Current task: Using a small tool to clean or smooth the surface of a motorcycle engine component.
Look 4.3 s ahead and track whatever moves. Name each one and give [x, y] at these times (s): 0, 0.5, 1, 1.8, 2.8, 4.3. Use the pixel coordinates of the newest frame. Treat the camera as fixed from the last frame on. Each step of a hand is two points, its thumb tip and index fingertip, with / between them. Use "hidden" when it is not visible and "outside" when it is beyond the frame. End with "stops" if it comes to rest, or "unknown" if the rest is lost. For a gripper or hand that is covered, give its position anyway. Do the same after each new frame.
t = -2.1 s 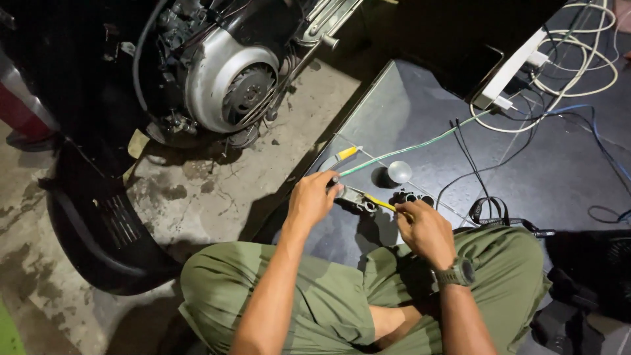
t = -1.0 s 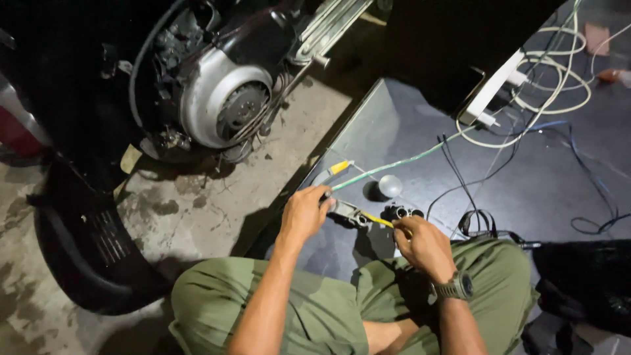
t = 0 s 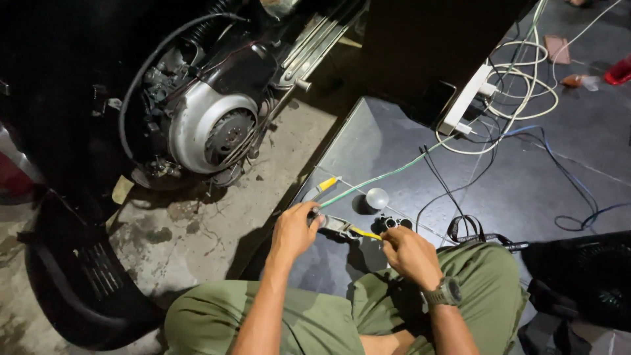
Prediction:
yellow-handled brush: [371, 235] [372, 233] [370, 233] [358, 246] [360, 239] [376, 226]
right hand: [385, 245]/[384, 241] [387, 243]/[385, 239] [385, 245]/[384, 239] [371, 253]/[372, 253] [375, 248]/[373, 243] [392, 238]/[390, 233]

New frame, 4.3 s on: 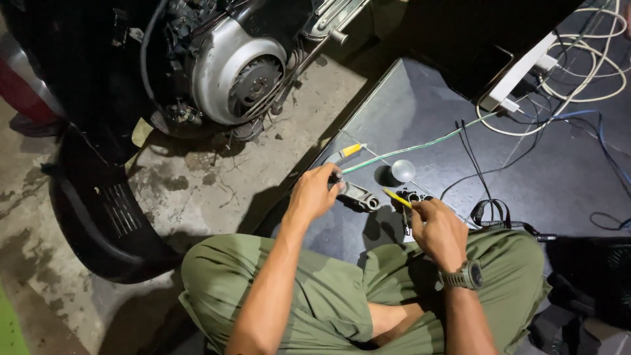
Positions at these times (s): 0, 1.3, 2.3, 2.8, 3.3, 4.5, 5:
right hand: [416, 214]/[414, 208] [408, 214]/[402, 209] [420, 211]/[415, 204] [412, 210]/[407, 204] [404, 210]/[400, 205] [422, 210]/[418, 207] [420, 211]/[417, 206]

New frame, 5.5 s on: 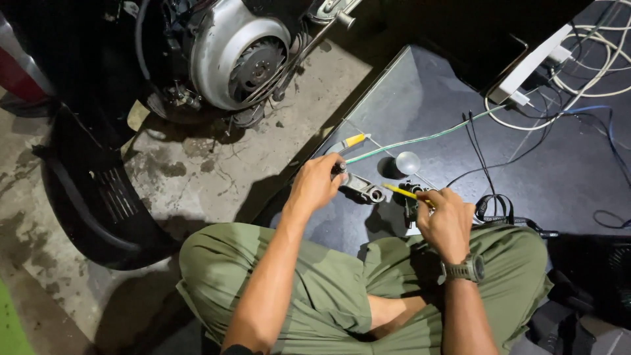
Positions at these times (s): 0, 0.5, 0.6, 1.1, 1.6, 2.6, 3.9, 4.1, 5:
yellow-handled brush: [404, 192] [402, 193] [391, 193] [388, 196] [389, 196] [395, 194] [399, 190] [399, 188] [396, 184]
gray metal engine part: [360, 185] [360, 186] [359, 186] [358, 185] [358, 185] [361, 184] [359, 185] [361, 181] [363, 170]
right hand: [422, 203]/[417, 198] [420, 205]/[416, 198] [409, 204]/[404, 198] [406, 206]/[401, 201] [406, 205]/[402, 201] [410, 205]/[406, 198] [414, 202]/[410, 195] [415, 201]/[411, 194] [411, 205]/[407, 192]

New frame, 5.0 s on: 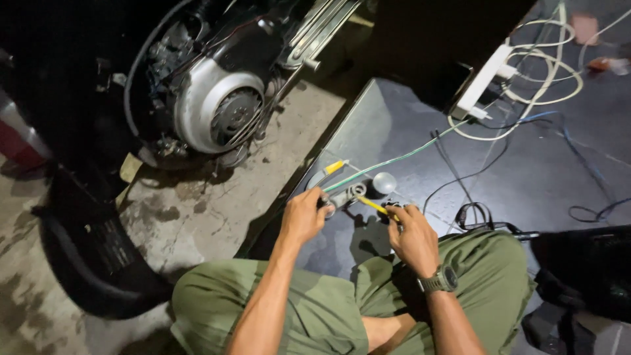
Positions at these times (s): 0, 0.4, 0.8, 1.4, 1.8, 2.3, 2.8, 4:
yellow-handled brush: [376, 206] [363, 210] [356, 211] [351, 207] [348, 209] [344, 214] [343, 214] [340, 218]
right hand: [392, 224]/[387, 212] [378, 229]/[373, 216] [366, 228]/[361, 216] [361, 228]/[355, 211] [360, 233]/[354, 216] [357, 236]/[350, 221] [356, 238]/[349, 224] [356, 241]/[349, 229]

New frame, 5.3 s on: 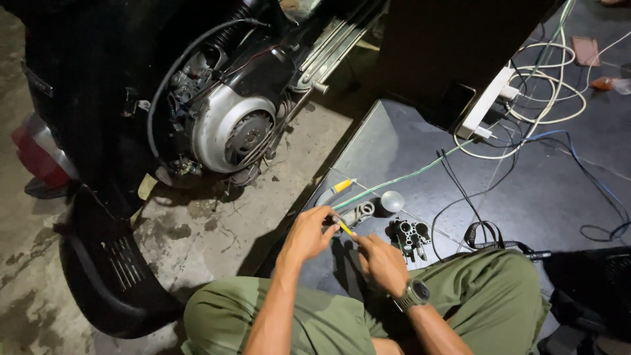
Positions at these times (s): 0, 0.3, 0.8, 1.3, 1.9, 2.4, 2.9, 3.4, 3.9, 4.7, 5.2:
right hand: [361, 255]/[355, 237] [358, 250]/[351, 231] [364, 258]/[356, 241] [357, 255]/[353, 241] [353, 258]/[352, 244] [354, 263]/[354, 251] [351, 259]/[355, 249] [352, 256]/[352, 247] [348, 261]/[351, 253] [355, 253]/[355, 244] [363, 246]/[361, 236]

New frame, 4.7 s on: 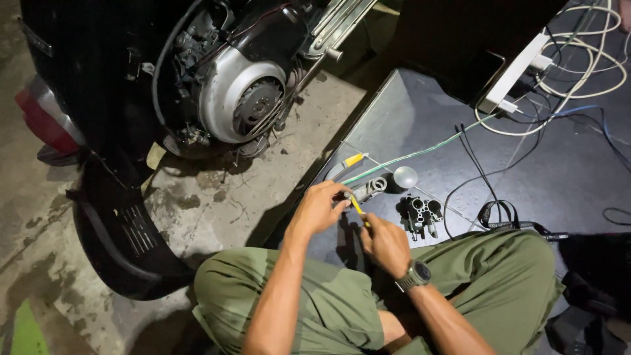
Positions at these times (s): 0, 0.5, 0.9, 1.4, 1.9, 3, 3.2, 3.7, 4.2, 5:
yellow-handled brush: [359, 208] [369, 202] [363, 207] [364, 204] [363, 206] [360, 207] [367, 200] [371, 199] [361, 202] [371, 199]
right hand: [365, 229]/[365, 221] [374, 223]/[372, 213] [368, 224]/[367, 215] [373, 221]/[369, 211] [371, 222]/[368, 213] [370, 224]/[365, 214] [377, 220]/[373, 210] [379, 217]/[376, 208] [371, 223]/[367, 214] [380, 218]/[376, 208]

